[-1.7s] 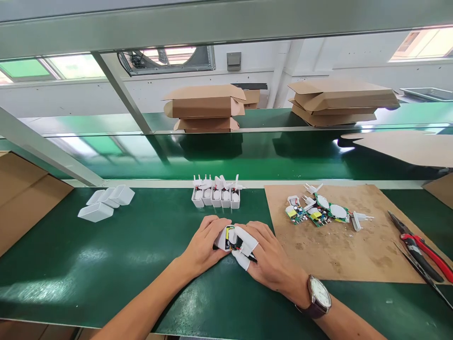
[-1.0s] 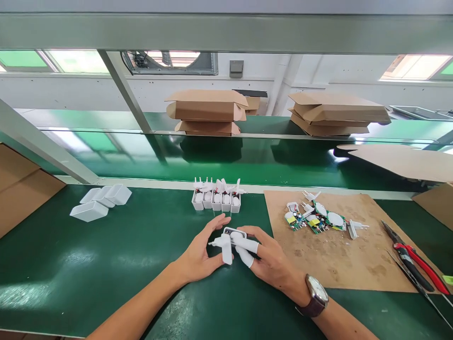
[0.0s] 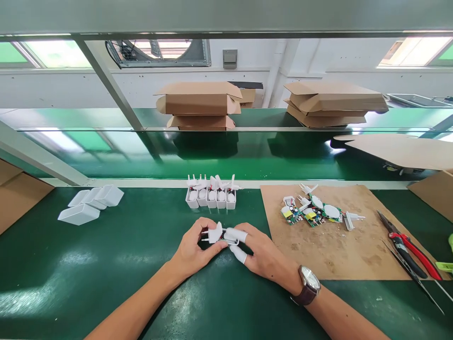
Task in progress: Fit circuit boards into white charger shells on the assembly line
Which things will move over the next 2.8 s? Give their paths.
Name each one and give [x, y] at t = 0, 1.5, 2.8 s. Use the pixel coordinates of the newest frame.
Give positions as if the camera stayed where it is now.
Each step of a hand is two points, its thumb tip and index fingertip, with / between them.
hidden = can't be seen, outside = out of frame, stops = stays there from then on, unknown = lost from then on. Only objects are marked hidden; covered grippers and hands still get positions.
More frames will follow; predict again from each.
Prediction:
white charger shell: [224, 237] [138, 214] [144, 210]
left hand: [223, 240]/[214, 230] [154, 213]/[131, 195] [156, 217]/[153, 199]
right hand: [235, 244]/[226, 230] [239, 216]/[239, 201] [263, 204]/[255, 196]

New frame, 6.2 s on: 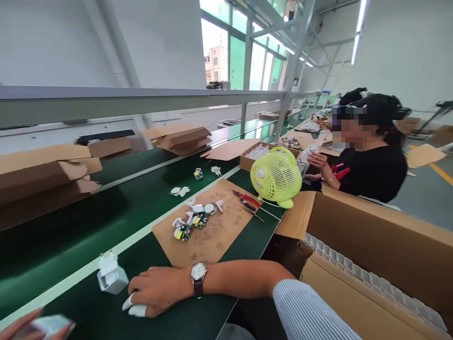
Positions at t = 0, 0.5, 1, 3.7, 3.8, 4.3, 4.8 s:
circuit board with plug: [182, 231] [184, 236] hidden [156, 291] [156, 291] [156, 291] [134, 305]
circuit board with plug: [216, 171] [216, 171] [216, 171] [183, 187] [185, 189] [192, 206] [205, 234]
right hand: [133, 314]/[132, 307] [186, 235]/[179, 232] unknown

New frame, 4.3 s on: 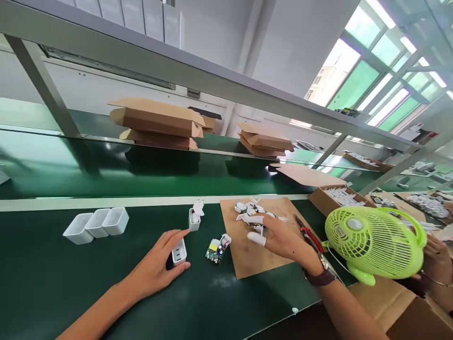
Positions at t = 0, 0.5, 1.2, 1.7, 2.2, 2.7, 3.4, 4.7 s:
circuit board with plug: [217, 249] [200, 246] [206, 244] [193, 244] [192, 247] [191, 248] [192, 248] [181, 247]
circuit board with plug: [261, 207] [272, 239] stops
left hand: [182, 257]/[188, 232] [178, 258]/[180, 227] [178, 260]/[179, 226] [174, 258]/[172, 228] [173, 258]/[177, 230] [175, 258]/[179, 231] [179, 260]/[182, 233] [178, 254]/[183, 239]
right hand: [250, 237]/[244, 224] [212, 255]/[206, 241] [219, 250]/[213, 245] [206, 250]/[197, 235] [207, 255]/[195, 249] [208, 255]/[196, 253] [204, 257]/[193, 255] [195, 258]/[183, 251]

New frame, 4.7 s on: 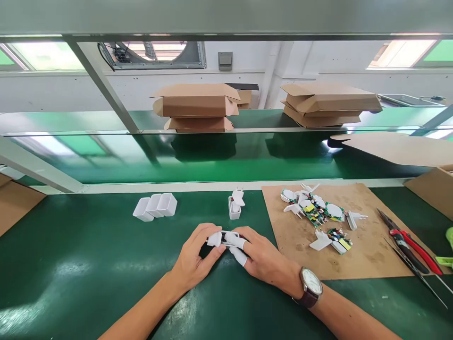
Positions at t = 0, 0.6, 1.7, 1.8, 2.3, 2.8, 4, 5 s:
white charger shell: [234, 209] [234, 209] [244, 202] [246, 199] stops
white charger shell: [224, 240] [226, 244] [233, 200] [235, 197] [237, 201] stops
white charger shell: [168, 204] [168, 204] [168, 204] [168, 204] [169, 204] [211, 223] [211, 236] [212, 246]
circuit board with plug: hidden hidden hidden hidden hidden [315, 211] [239, 242] [239, 227]
left hand: [220, 243]/[223, 230] [231, 265]/[217, 223] [241, 205]/[225, 177] [244, 203]/[228, 176] [175, 204]/[169, 199] [217, 232]/[211, 234] [216, 247]/[214, 235] [220, 261]/[220, 230]
right hand: [237, 248]/[225, 241] [234, 243]/[227, 234] [247, 215]/[244, 192] [249, 213]/[247, 190] [293, 208]/[282, 196] [326, 215]/[316, 206] [246, 251]/[235, 229] [249, 238]/[243, 219]

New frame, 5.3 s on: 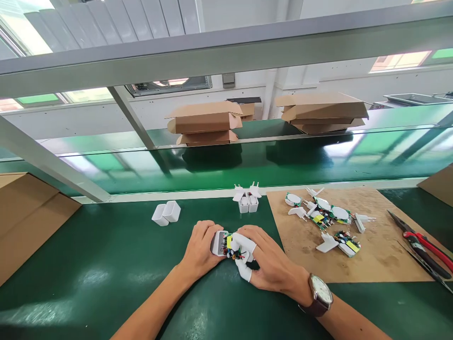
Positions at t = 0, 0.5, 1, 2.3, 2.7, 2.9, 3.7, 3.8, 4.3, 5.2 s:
white charger shell: [219, 243] [221, 245] [221, 245] [230, 246] [235, 243] [233, 242] [232, 242] [231, 240] [227, 236] [254, 204]
circuit board with plug: [232, 246] [229, 246] [230, 246] [228, 245] [229, 237] [227, 240] [227, 238] hidden hidden hidden
left hand: [228, 245]/[223, 231] [222, 239]/[223, 230] [225, 241]/[224, 230] [230, 250]/[233, 229] [228, 258]/[217, 215] [232, 259]/[224, 223] [232, 258]/[220, 223] [236, 259]/[221, 221] [227, 244]/[218, 221] [186, 210]/[179, 205]
right hand: [245, 254]/[232, 238] [245, 255]/[230, 237] [244, 254]/[231, 237] [241, 249]/[231, 233] [242, 249]/[229, 243] [241, 249]/[231, 247] [237, 246]/[230, 237] [238, 236]/[230, 234] [235, 234]/[227, 231] [256, 225]/[250, 207]

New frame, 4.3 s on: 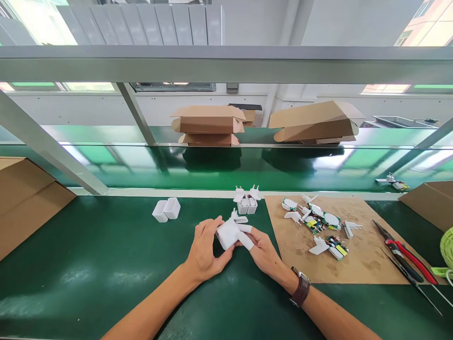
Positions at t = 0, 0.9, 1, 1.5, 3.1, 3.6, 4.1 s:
white charger shell: [227, 234] [253, 206] stops
white charger shell: [172, 208] [174, 207] [172, 209] [226, 227] hidden hidden [221, 233]
circuit board with plug: hidden hidden hidden [301, 210] [239, 250] stops
circuit board with plug: [395, 183] [395, 183] [395, 183] [395, 183] [395, 183] [339, 179] [332, 213]
left hand: [227, 242]/[221, 218] [187, 206]/[181, 202] [176, 205]/[171, 208] [230, 235]/[226, 237] unknown
right hand: [237, 232]/[228, 229] [255, 226]/[250, 208] [252, 226]/[247, 210] [282, 202]/[284, 197] [315, 196]/[316, 189] [325, 181]/[329, 176] [347, 231]/[326, 220]

